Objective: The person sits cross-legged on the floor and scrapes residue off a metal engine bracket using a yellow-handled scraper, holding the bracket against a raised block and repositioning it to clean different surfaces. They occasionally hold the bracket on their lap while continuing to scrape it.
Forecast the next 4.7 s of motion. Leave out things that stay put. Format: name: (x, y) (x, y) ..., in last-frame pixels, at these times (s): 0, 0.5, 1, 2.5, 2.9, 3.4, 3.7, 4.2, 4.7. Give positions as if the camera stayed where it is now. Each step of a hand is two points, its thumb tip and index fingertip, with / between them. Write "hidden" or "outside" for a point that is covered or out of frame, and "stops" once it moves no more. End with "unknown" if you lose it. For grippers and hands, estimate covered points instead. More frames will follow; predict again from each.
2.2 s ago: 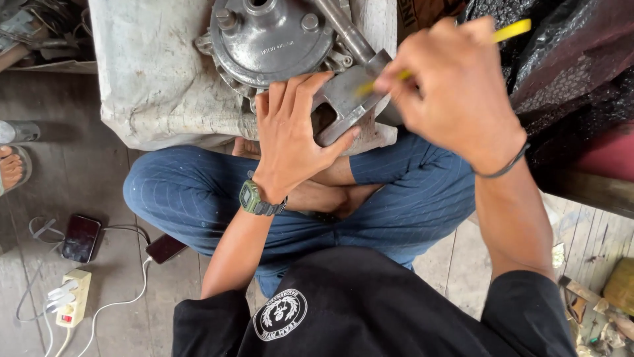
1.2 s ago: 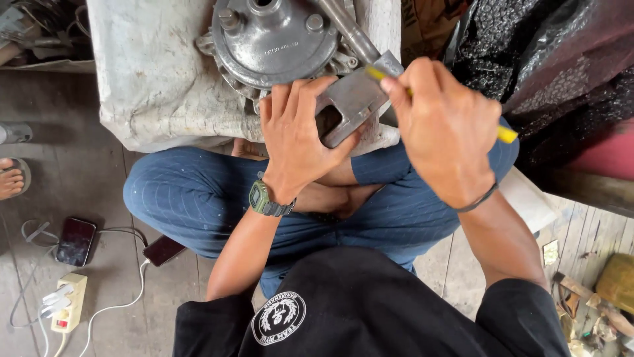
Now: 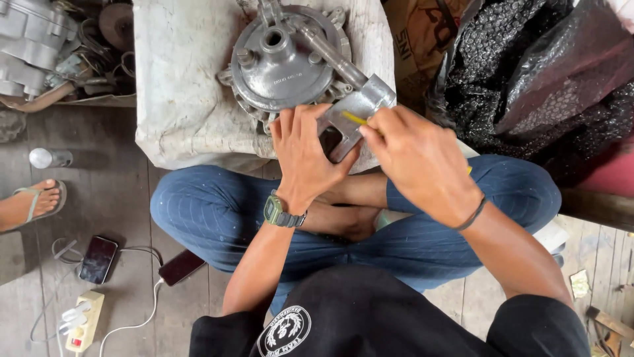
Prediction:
metal bracket with shaft: (355, 109) (353, 112) (345, 104) (338, 102) (340, 110) (311, 125) (282, 138) (248, 84) (216, 28)
yellow-handled scraper brush: (404, 142) (406, 141) (400, 140) (383, 146) (401, 132) (391, 34) (351, 16) outside (354, 28)
round metal wheel hub: (284, 62) (284, 62) (284, 62) (284, 62) (284, 62) (284, 62) (284, 62) (291, 64) (267, 65)
left hand: (357, 144)/(328, 103) (360, 140)/(326, 106) (353, 131)/(319, 98) (341, 135)/(310, 96) (344, 144)/(313, 106) (316, 155)/(284, 120) (294, 164)/(254, 132) (264, 121)/(223, 94) (225, 55)/(189, 24)
right hand: (370, 126)/(384, 128) (383, 129)/(394, 129) (375, 122)/(387, 123) (356, 127)/(367, 128) (374, 117)/(383, 118) (362, 61)/(368, 32) unknown

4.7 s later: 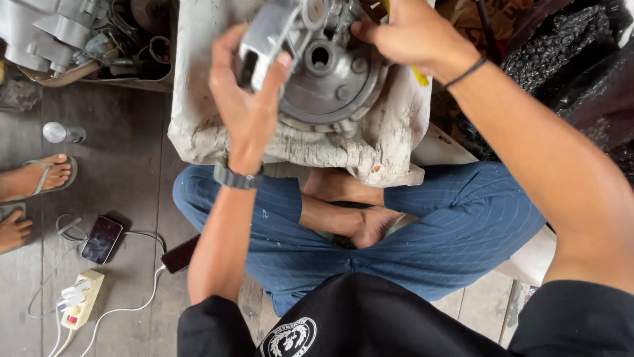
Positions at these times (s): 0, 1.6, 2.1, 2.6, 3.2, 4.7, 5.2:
metal bracket with shaft: (277, 32) hidden (359, 98) (372, 128) (380, 123) (384, 121) (385, 119)
yellow-handled scraper brush: (404, 42) (393, 146) (468, 153) (464, 146) (453, 132) (443, 151) (430, 158)
right hand: (362, 28)/(354, 8) (382, 134)/(383, 87) (456, 141)/(441, 112) (461, 135)/(442, 112) (429, 122)/(427, 118) (409, 125)/(421, 141) (401, 130)/(414, 143)

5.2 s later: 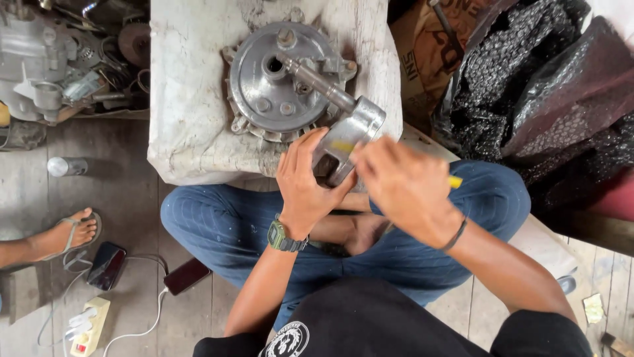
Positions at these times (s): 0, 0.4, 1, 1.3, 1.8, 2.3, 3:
yellow-handled scraper brush: (396, 165) (408, 137) (403, 150) (399, 129) (411, 136) (388, 167) (398, 158)
right hand: (366, 139)/(380, 151) (363, 128)/(379, 141) (367, 134)/(381, 146) (358, 113)/(373, 121) (370, 124)/(387, 131) (361, 144)/(372, 154) (361, 141)/(375, 151)

